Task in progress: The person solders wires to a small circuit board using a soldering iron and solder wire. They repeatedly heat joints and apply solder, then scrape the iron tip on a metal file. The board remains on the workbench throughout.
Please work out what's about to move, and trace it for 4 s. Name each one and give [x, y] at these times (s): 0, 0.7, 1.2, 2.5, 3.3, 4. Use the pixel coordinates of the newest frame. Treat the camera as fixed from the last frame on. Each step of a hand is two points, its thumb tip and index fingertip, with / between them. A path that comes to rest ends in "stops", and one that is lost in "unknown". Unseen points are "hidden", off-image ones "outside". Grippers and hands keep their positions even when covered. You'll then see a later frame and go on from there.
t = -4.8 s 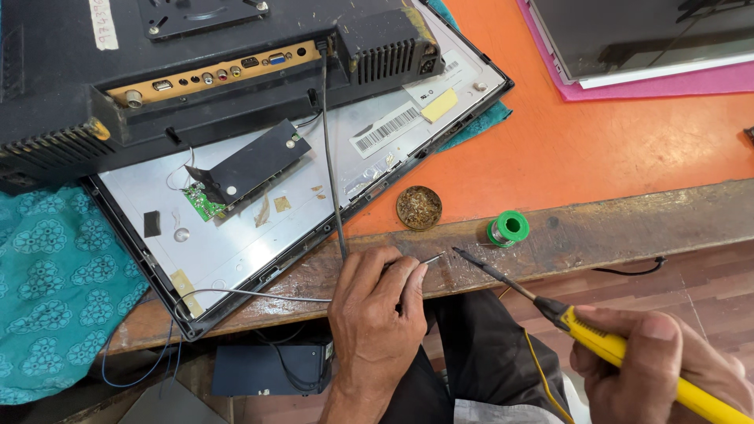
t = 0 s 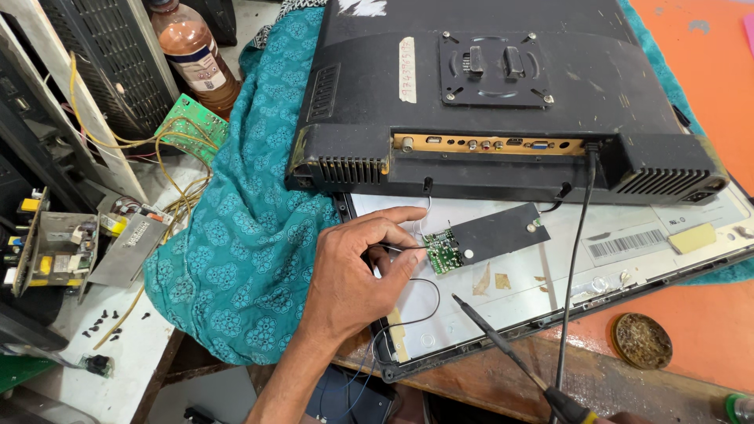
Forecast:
yellow-handled soldering iron: [568, 408] [538, 395] [541, 399] [541, 388] [535, 364] [542, 360]
left hand: [415, 255]/[410, 254] [418, 254]/[420, 249] [421, 252]/[419, 235] [422, 262]/[418, 258] stops
right hand: [560, 384]/[562, 413] [548, 379]/[534, 411] [546, 382]/[549, 413] [568, 385]/[553, 406] [591, 391]/[569, 366] [597, 379]/[573, 357]

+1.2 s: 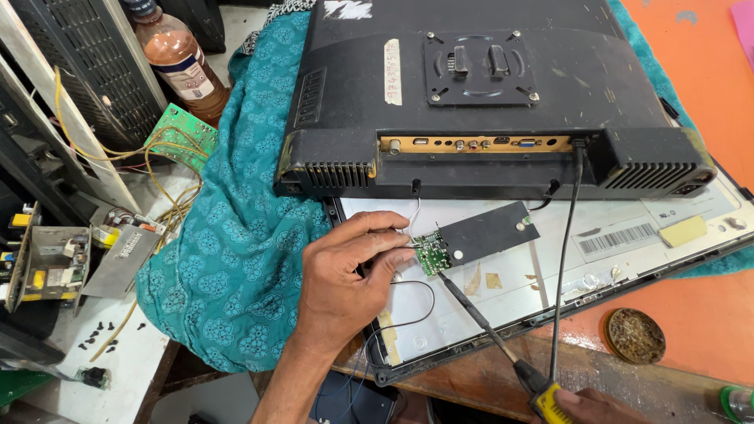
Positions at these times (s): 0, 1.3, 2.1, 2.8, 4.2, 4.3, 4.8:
yellow-handled soldering iron: [542, 395] [541, 383] [530, 361] [537, 357] [544, 363] [544, 363] [550, 368]
left hand: [411, 253]/[409, 236] [412, 263]/[408, 259] stops
right hand: [546, 377]/[550, 408] [567, 380]/[554, 401] [586, 386]/[565, 362] [591, 375]/[568, 353] [605, 392]/[576, 362] [606, 387]/[576, 361] [611, 391]/[580, 366]

